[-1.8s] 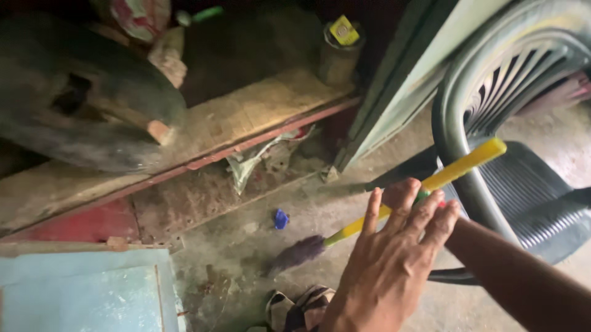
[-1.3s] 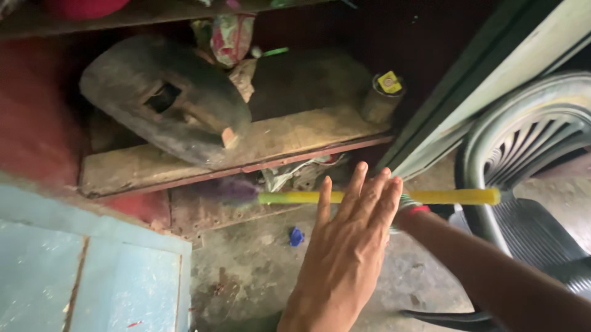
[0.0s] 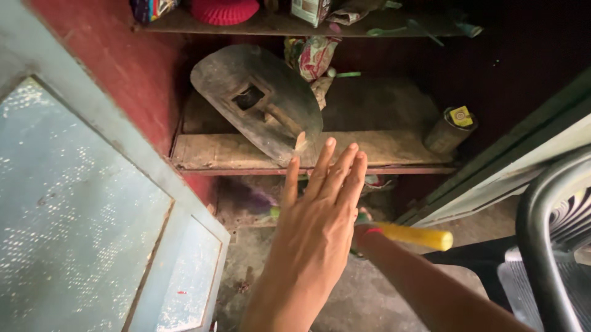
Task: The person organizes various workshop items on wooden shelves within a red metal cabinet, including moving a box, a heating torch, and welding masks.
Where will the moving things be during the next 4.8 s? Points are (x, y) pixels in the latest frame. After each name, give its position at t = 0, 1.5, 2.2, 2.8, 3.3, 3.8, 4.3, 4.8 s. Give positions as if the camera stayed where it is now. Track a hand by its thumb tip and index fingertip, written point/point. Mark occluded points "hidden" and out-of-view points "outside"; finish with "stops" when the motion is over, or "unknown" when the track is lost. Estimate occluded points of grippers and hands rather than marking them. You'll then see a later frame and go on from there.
yellow-handled broom with purple and green bristles: (377, 229) (399, 251) (464, 291) (473, 272) (533, 274) (427, 276) (481, 307) (422, 264)
left hand: (346, 202)/(357, 152) (426, 276)/(427, 202) (474, 290)/(480, 211) (559, 313)/(554, 217) (578, 324)/(555, 212) (585, 310)/(580, 195) outside outside
right hand: (329, 223)/(327, 211) (402, 256)/(396, 243) (410, 277)/(412, 266) (412, 260)/(414, 251) (455, 263)/(449, 249) (451, 288)/(435, 267) (438, 297)/(430, 282) (439, 271)/(433, 258)

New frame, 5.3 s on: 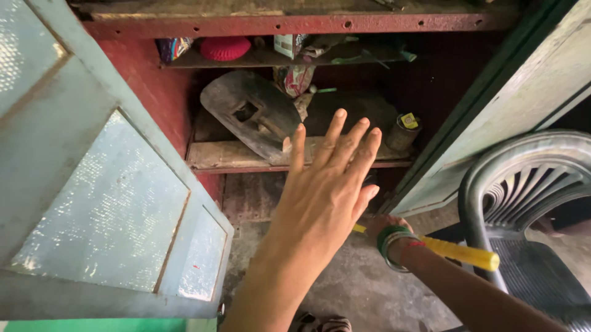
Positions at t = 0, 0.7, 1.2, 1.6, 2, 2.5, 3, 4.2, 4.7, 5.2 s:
yellow-handled broom with purple and green bristles: (362, 229) (396, 255) (379, 235) (359, 237) (380, 242) (335, 245) (353, 232) (352, 246) (347, 251) (339, 260)
left hand: (376, 187)/(374, 129) (340, 197)/(333, 144) (330, 191)/(324, 138) (315, 192)/(307, 140) (305, 198)/(292, 148) (315, 197)/(304, 149) (346, 195)/(333, 143) (328, 207)/(330, 152) (320, 213)/(325, 158) (296, 220)/(309, 162)
right hand: (371, 229)/(372, 228) (324, 227)/(331, 223) (331, 231)/(331, 227) (320, 240)/(321, 238) (335, 233)/(332, 228) (345, 246)/(336, 237) (358, 239)/(355, 222) (362, 261)/(364, 234) (350, 266)/(354, 256) (333, 274)/(335, 259)

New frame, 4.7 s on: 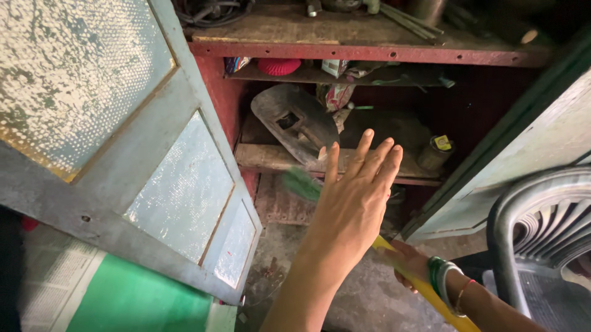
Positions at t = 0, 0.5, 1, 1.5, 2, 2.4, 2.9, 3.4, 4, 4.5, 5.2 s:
yellow-handled broom with purple and green bristles: (381, 245) (374, 251) (374, 254) (378, 256) (384, 236) (346, 226) (347, 218) (261, 161) (276, 168) (342, 142) (432, 202)
left hand: (386, 185)/(395, 146) (369, 187)/(385, 147) (373, 183)/(392, 143) (377, 184)/(396, 144) (379, 163)/(397, 120) (351, 144)/(354, 100) (336, 139)/(333, 91) (326, 159)/(323, 113) (360, 167)/(359, 119) (429, 154)/(435, 108) (438, 147)/(454, 96)
right hand: (384, 258)/(387, 252) (369, 261)/(370, 251) (369, 263)/(366, 243) (375, 266)/(373, 238) (366, 217)/(361, 207) (317, 195)/(319, 182) (301, 192)/(302, 178) (307, 207)/(307, 192) (346, 216)/(345, 201) (401, 213)/(396, 197) (427, 204)/(430, 190)

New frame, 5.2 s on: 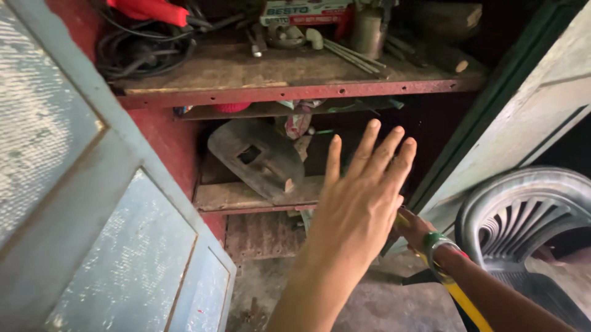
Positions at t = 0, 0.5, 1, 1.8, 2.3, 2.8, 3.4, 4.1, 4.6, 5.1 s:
yellow-handled broom with purple and green bristles: (403, 221) (440, 259) (426, 244) (409, 231) (401, 210) (410, 243) (419, 232) (429, 220) (428, 222) (426, 228)
left hand: (400, 193)/(409, 136) (380, 181)/(402, 139) (392, 172)/(409, 132) (399, 164)/(407, 121) (382, 157)/(388, 115) (383, 190)/(386, 136) (342, 171)/(353, 126) (405, 193)/(420, 147) (429, 203)/(446, 147) (424, 188)/(436, 129)
right hand: (398, 225)/(398, 209) (399, 214)/(398, 195) (395, 218)/(393, 199) (384, 216)/(383, 195) (396, 224)/(398, 200) (414, 262)/(407, 232) (421, 249)/(412, 220) (426, 231)/(423, 212) (433, 238)/(426, 215) (434, 242)/(425, 217)

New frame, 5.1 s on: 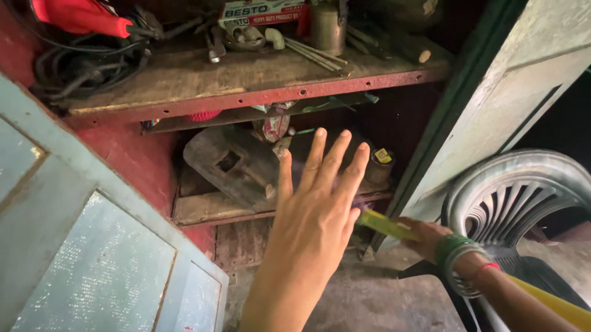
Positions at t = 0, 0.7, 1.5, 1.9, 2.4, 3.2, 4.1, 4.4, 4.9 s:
yellow-handled broom with purple and green bristles: (395, 229) (394, 231) (371, 217) (384, 220) (398, 209) (404, 207) (392, 239) (397, 234) (393, 240)
left hand: (360, 206)/(363, 144) (379, 197)/(383, 135) (323, 186)/(315, 126) (327, 175)/(326, 113) (328, 164)/(337, 107) (384, 201)/(396, 136) (420, 212)/(440, 139) (428, 209)/(449, 132) (375, 232)/(388, 144)
right hand: (403, 242)/(394, 217) (403, 245)/(390, 219) (385, 226)/(371, 203) (390, 230)/(383, 208) (405, 222)/(395, 201) (408, 225)/(396, 200) (401, 247)/(385, 225) (401, 247)/(391, 223) (406, 262)/(396, 228)

